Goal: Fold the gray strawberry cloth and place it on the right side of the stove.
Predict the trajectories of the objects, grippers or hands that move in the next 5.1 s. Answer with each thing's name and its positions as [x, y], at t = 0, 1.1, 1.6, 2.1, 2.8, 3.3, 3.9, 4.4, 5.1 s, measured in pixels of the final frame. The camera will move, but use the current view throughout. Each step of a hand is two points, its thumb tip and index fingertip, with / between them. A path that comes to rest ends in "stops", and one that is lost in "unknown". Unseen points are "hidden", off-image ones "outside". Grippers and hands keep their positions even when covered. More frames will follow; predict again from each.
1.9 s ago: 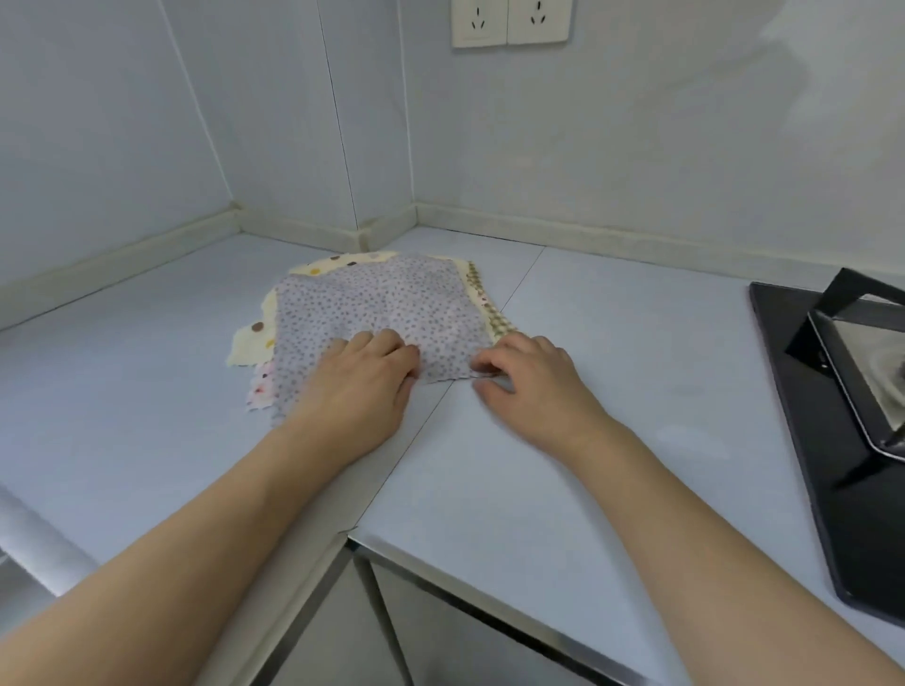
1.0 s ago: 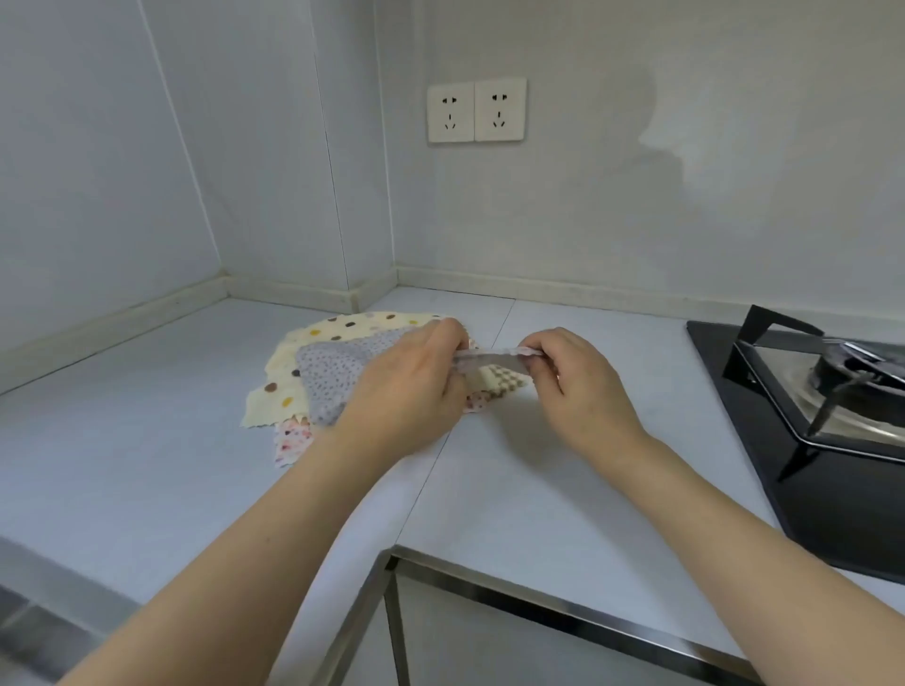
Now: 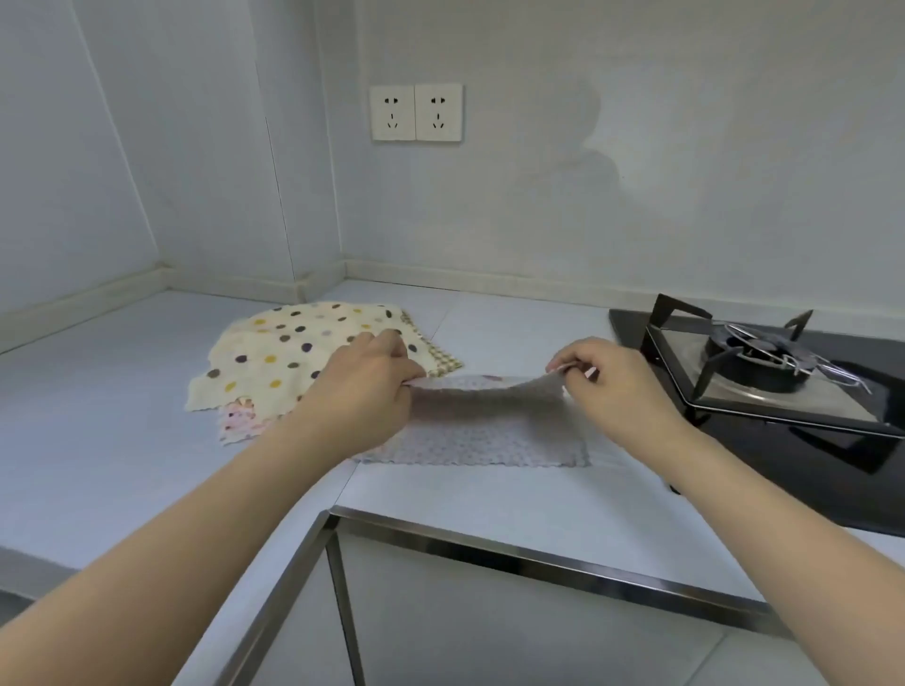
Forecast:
gray patterned cloth: [488, 417] [485, 436] [504, 422] [504, 442] [509, 440] [518, 428] [534, 410] [507, 435] [475, 452]
left hand: [404, 376]/[427, 365] [421, 398]/[425, 404] [420, 390]/[439, 387] [432, 409]/[440, 407] [434, 427]/[431, 428] [417, 410]/[423, 415] [417, 379]/[427, 392] [422, 383]/[424, 385] [402, 441]/[430, 419]
right hand: [572, 370]/[546, 372] [546, 442]/[542, 443] [582, 404]/[589, 423] [573, 413]/[571, 415] [600, 390]/[597, 400] [613, 375]/[610, 374] [630, 344]/[645, 355] [581, 370]/[587, 364] [511, 434]/[521, 387]

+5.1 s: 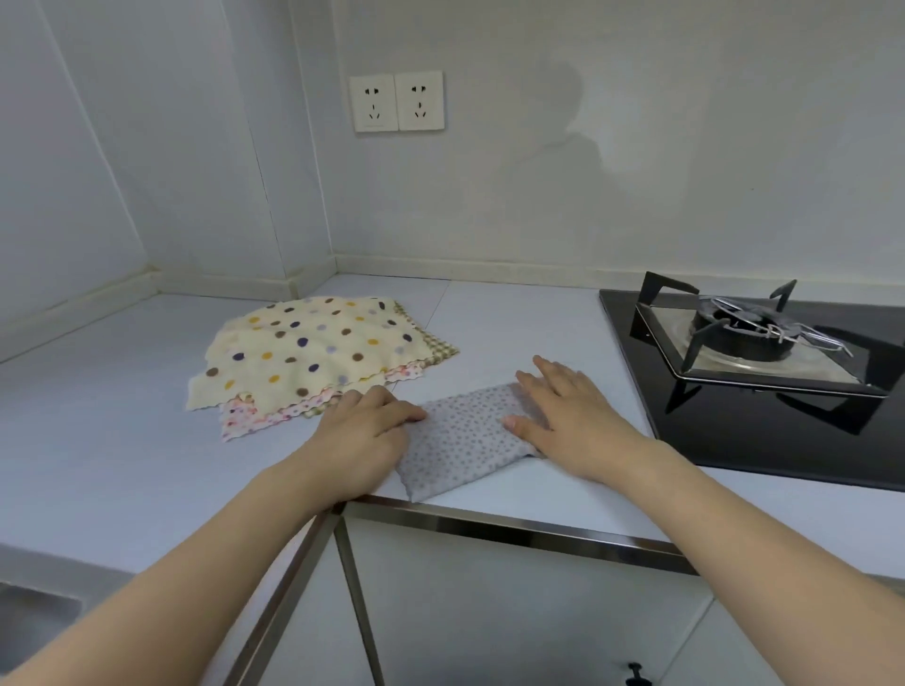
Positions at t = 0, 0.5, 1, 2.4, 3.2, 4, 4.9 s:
gray patterned cloth: [474, 433] [493, 425] [534, 421] [513, 410] [532, 393] [762, 208] outside
left hand: [401, 426]/[428, 404] [395, 504]/[408, 461] [506, 376]/[495, 383] [539, 479]/[534, 451] [520, 318]/[531, 349] [751, 90]/[749, 115] outside
right hand: [507, 414]/[516, 369] [455, 488]/[491, 509] [582, 395]/[609, 433] [579, 418]/[597, 443] [569, 344]/[580, 324] [875, 91]/[869, 100] outside

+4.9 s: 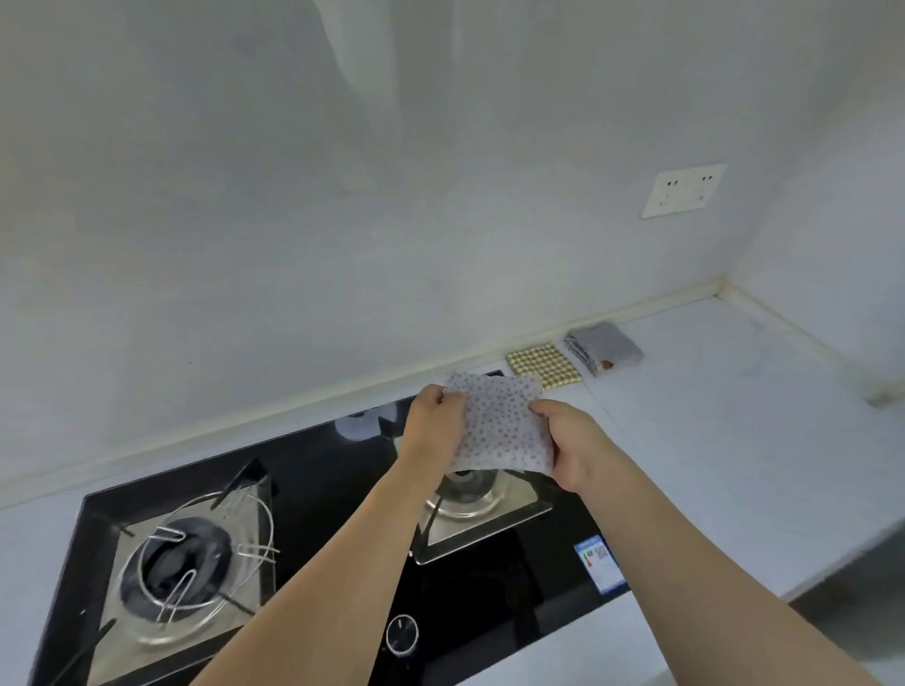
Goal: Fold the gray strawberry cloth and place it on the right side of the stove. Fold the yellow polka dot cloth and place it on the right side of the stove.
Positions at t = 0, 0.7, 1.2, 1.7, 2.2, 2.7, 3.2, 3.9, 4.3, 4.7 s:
gray patterned cloth: [499, 423] [611, 331] [606, 343] [614, 343] [614, 343] hidden hidden hidden hidden hidden
left hand: [454, 395]/[460, 402] [593, 317]/[594, 317] [597, 332]/[592, 335] [535, 347]/[525, 334] [313, 426]/[305, 404] outside outside outside outside outside
right hand: [525, 406]/[513, 416] [658, 304]/[647, 305] [645, 334]/[641, 332] [583, 344]/[579, 327] [382, 419]/[381, 382] [87, 533]/[98, 487] outside outside outside outside

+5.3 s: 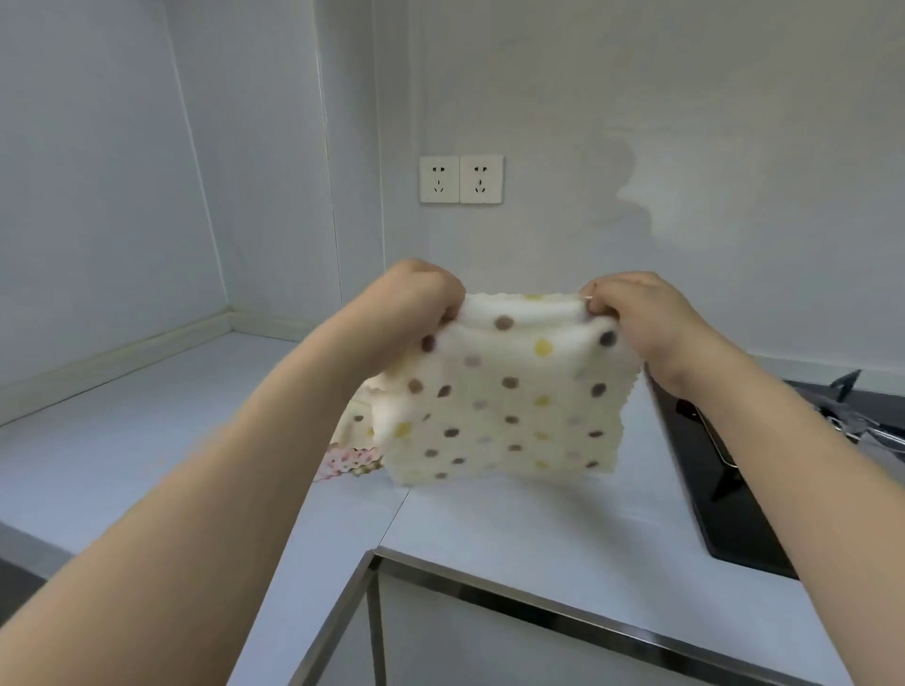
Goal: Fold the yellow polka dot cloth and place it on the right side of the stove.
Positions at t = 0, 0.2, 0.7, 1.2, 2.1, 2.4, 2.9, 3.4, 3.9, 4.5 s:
yellow polka dot cloth: [506, 389] [537, 477] [519, 485] [524, 491] [512, 474] [505, 454] [499, 456] [502, 451] [489, 467] [500, 467]
left hand: [438, 315]/[443, 319] [454, 333]/[463, 344] [444, 479]/[458, 485] [458, 538]/[465, 535] [436, 468]/[438, 473] [414, 419]/[415, 423] [394, 402]/[399, 408] [397, 406]/[398, 412] [392, 411]/[404, 413] [385, 418]/[394, 424]
right hand: [594, 306]/[581, 314] [624, 326]/[604, 332] [616, 485]/[587, 487] [629, 531]/[614, 530] [595, 492]/[606, 495] [601, 457]/[601, 465] [603, 441]/[608, 446] [617, 435]/[624, 446] [602, 467]/[599, 478] [605, 456]/[629, 463]

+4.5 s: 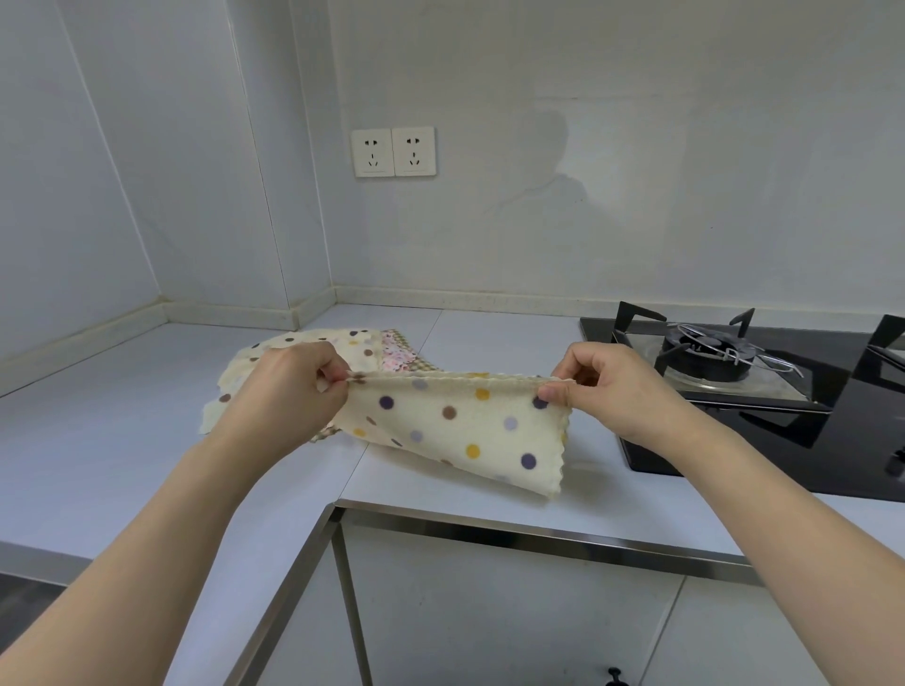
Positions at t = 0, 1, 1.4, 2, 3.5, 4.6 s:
yellow polka dot cloth: [452, 424] [489, 425] [478, 451] [528, 434] [507, 430] [453, 444]
left hand: [333, 381]/[342, 385] [384, 382]/[371, 384] [394, 418]/[398, 413] [527, 439]/[526, 411] [491, 426]/[489, 399] [435, 489]/[412, 433]
right hand: [535, 391]/[556, 395] [574, 370]/[581, 372] [544, 401]/[551, 406] [553, 394]/[558, 401] [546, 381]/[553, 389] [472, 433]/[475, 405]

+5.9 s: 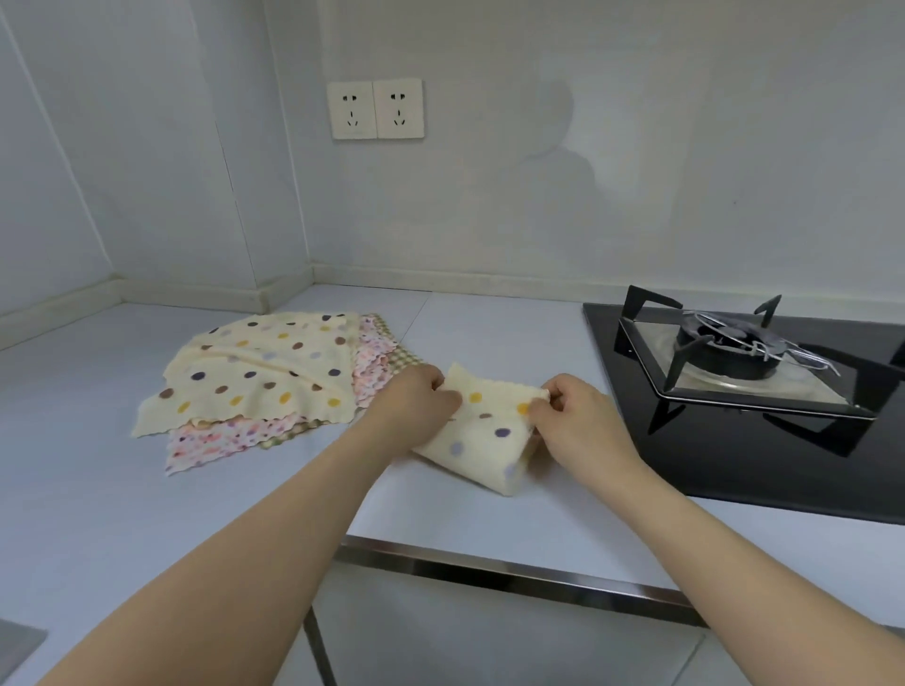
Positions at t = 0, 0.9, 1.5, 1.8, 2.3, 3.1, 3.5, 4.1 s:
yellow polka dot cloth: [485, 427] [502, 424] [479, 414] [481, 423] [483, 435] [542, 415] [536, 376] [631, 230]
left hand: [451, 393]/[433, 397] [527, 447]/[494, 427] [500, 449]/[493, 441] [500, 480]/[509, 467] [441, 392]/[429, 399] [510, 347]/[507, 369] [494, 330]/[487, 354] [582, 183]/[580, 200]
right hand: [537, 404]/[536, 412] [546, 401]/[540, 411] [549, 401]/[545, 408] [553, 400]/[551, 407] [523, 404]/[552, 412] [580, 372]/[541, 399] [593, 335]/[580, 361] [692, 196]/[669, 220]

